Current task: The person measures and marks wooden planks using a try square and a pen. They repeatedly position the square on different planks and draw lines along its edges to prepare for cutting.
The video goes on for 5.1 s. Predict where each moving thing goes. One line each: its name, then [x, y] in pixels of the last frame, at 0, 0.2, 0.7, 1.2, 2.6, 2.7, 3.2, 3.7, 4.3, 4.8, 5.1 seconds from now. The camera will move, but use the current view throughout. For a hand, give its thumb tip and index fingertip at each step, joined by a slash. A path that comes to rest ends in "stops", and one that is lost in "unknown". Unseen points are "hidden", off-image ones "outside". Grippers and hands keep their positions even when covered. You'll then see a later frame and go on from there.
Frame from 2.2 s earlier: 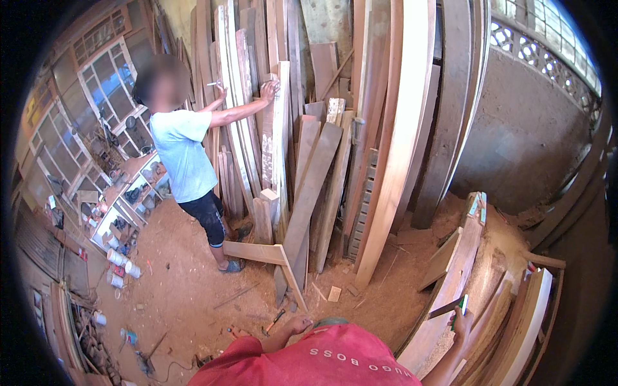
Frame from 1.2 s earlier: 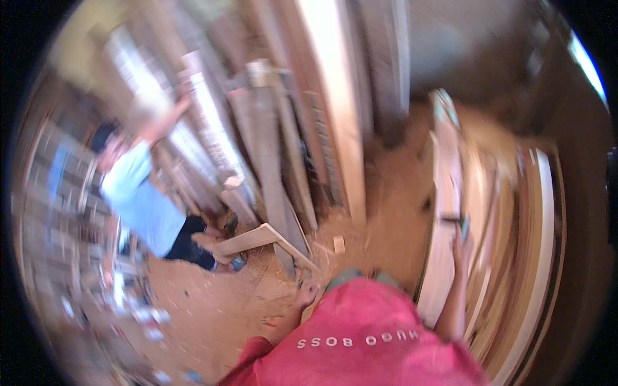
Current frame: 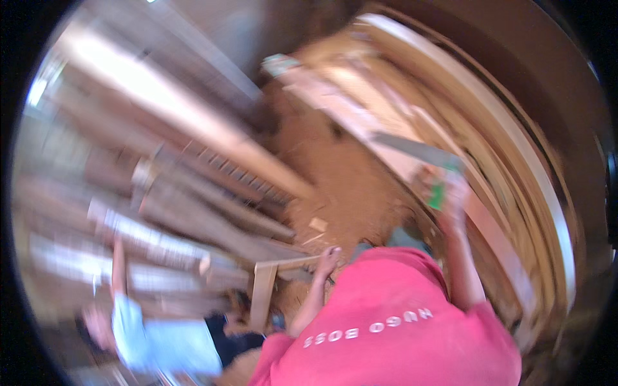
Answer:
try square with green handle: [430, 156] [468, 166] [472, 172] [505, 201] [542, 290] [538, 304] [535, 300] [523, 339] [521, 307] [519, 319] [520, 290]
black pen: hidden hidden hidden hidden hidden hidden hidden [495, 338] [501, 330] [494, 336] [500, 307]
thin reddish wooden plank: [488, 230] [488, 230] [488, 230] [488, 230] [472, 189] [463, 191] [467, 182] [469, 187] [488, 199] stops
left hand: [339, 249]/[336, 247] [344, 251]/[342, 251] [363, 271]/[361, 272] [428, 244]/[421, 238] [468, 200]/[486, 190] [458, 198]/[476, 191] [464, 186]/[478, 181] [459, 184]/[478, 179] [513, 250]/[523, 240] [508, 295]/[522, 293] [494, 300]/[514, 299]
right hand: [441, 175]/[438, 176] [489, 181]/[484, 177] [492, 190]/[485, 192] [522, 217]/[517, 217] [535, 316]/[532, 315] [530, 328]/[526, 327] [531, 319]/[526, 318] [511, 359]/[508, 352] [506, 321]/[505, 319] [501, 326]/[501, 326] [503, 296]/[504, 296]

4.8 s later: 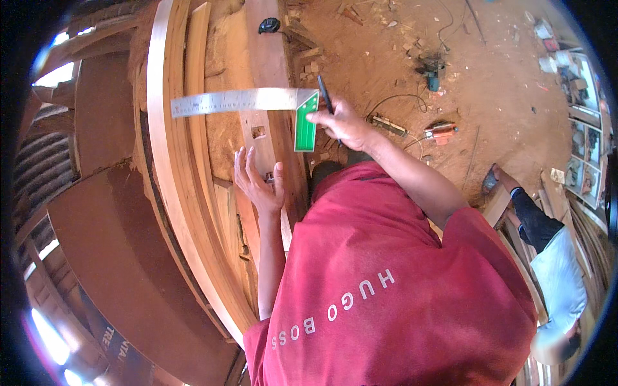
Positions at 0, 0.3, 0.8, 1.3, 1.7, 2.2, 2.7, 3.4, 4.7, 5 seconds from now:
try square with green handle: [268, 98] [252, 145] [255, 140] [255, 139] [257, 139] [257, 138] [256, 138] [241, 143] [250, 140] [249, 141]
black pen: [326, 100] [294, 131] [299, 128] [299, 130] [298, 131] [298, 131] [294, 126] [250, 117] [275, 110] [284, 110]
left hand: [278, 163]/[251, 149] [303, 163]/[267, 138] [296, 165]/[272, 139] stops
right hand: [309, 117]/[306, 107] [286, 153]/[281, 145] [283, 154]/[284, 148] [283, 151]/[281, 144] [282, 153]/[280, 145] [281, 153]/[279, 144] [284, 145]/[286, 137] [242, 130]/[244, 122] [265, 121]/[271, 114] [270, 123]/[276, 115]

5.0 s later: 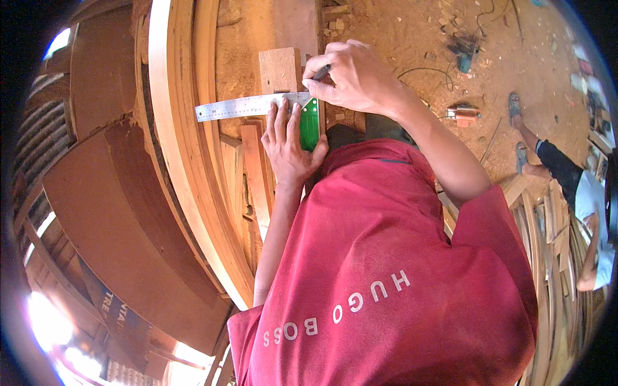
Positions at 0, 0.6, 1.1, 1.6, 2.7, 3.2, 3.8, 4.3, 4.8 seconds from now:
black pen: [321, 73] [362, 47] [359, 53] [354, 55] [347, 55] [298, 74] [285, 79] [307, 69] [324, 73]
right hand: [302, 88]/[309, 78] [343, 52]/[346, 47] [342, 57]/[344, 52] [337, 60]/[338, 52] [329, 61]/[330, 54] [285, 85]/[287, 79] [275, 91]/[281, 82] [294, 79]/[300, 74] [309, 84]/[314, 77]

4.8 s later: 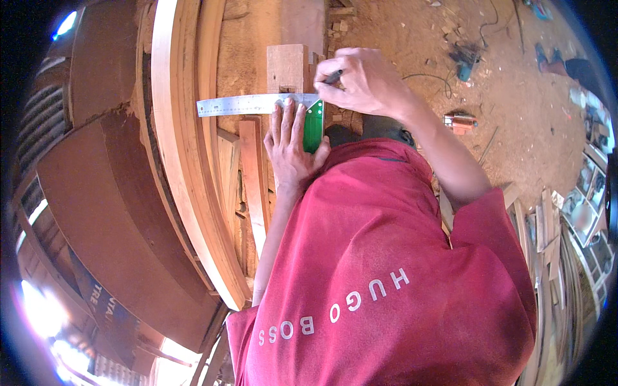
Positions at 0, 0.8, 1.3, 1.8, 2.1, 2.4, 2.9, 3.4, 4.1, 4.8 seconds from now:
try square with green handle: [272, 103] [278, 102] [277, 103] [276, 103] [275, 102] [262, 104] [268, 102] [275, 101] [245, 229] [300, 261]
black pen: [331, 78] [379, 69] [367, 71] [359, 66] [319, 69] [278, 78] [306, 64] [347, 72] [328, 140] [295, 171]
right hand: [316, 88]/[320, 81] [363, 73]/[364, 65] [353, 72]/[355, 67] [343, 68]/[345, 61] [305, 77]/[306, 70] [271, 90]/[272, 83] [296, 77]/[302, 70] [336, 80]/[340, 74] [313, 155]/[312, 146] [295, 186]/[295, 174]

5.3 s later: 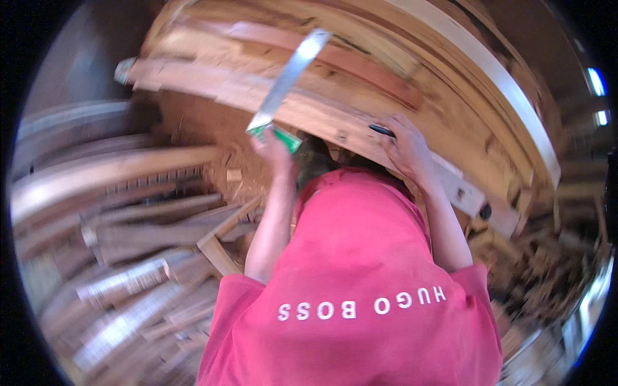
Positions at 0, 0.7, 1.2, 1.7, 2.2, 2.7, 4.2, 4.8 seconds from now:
try square with green handle: [275, 99] [277, 97] [258, 92] [257, 94] [259, 95] [259, 95] [258, 98] [256, 123]
black pen: [383, 131] [366, 119] [329, 81] [276, 61] [260, 66] [254, 66] [239, 66] [211, 92]
left hand: [267, 127]/[264, 125] [284, 113]/[274, 121] [263, 106]/[256, 115] [263, 106]/[251, 114] stops
right hand: [383, 137]/[379, 120] [368, 124]/[356, 114] [321, 89]/[320, 88] [264, 66]/[272, 74] [251, 73]/[253, 71] [245, 74]/[247, 72] [228, 80]/[240, 78] [207, 111]/[214, 105]

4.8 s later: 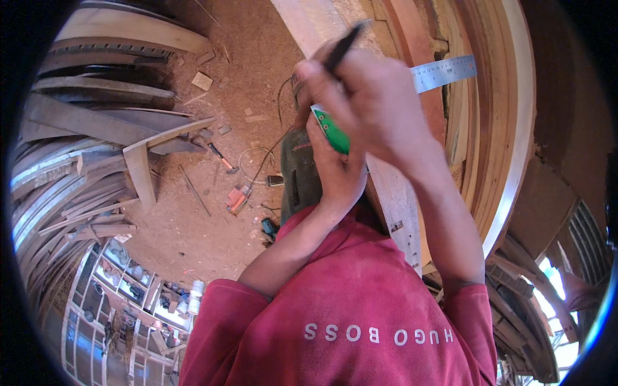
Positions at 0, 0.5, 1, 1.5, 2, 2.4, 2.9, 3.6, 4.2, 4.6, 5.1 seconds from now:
try square with green handle: [333, 130] [367, 103] [366, 103] [358, 106] [406, 87] [366, 90] [361, 73] [357, 75] [349, 78] [356, 74] [328, 58]
black pen: [342, 50] [440, 64] [437, 66] [392, 68] [304, 122] [481, 80] [487, 92] [454, 69] [382, 37] [407, 27] [498, 132]
left hand: [361, 130]/[327, 106] [364, 132]/[331, 111] [364, 130]/[330, 109] [362, 129]/[331, 110] [365, 135]/[335, 114] [357, 118]/[330, 105] [350, 101]/[325, 87] [351, 105]/[318, 84] [351, 101]/[319, 87] [352, 104]/[315, 85] [320, 84]/[302, 84]
right hand: [305, 74]/[320, 71] [406, 52]/[396, 58] [404, 55]/[398, 62] [360, 71]/[364, 78] [301, 115]/[314, 105] [466, 60]/[453, 63] [478, 72]/[461, 73] [433, 51]/[423, 56] [346, 37]/[351, 46] [376, 28]/[389, 33] [487, 112]/[468, 103]

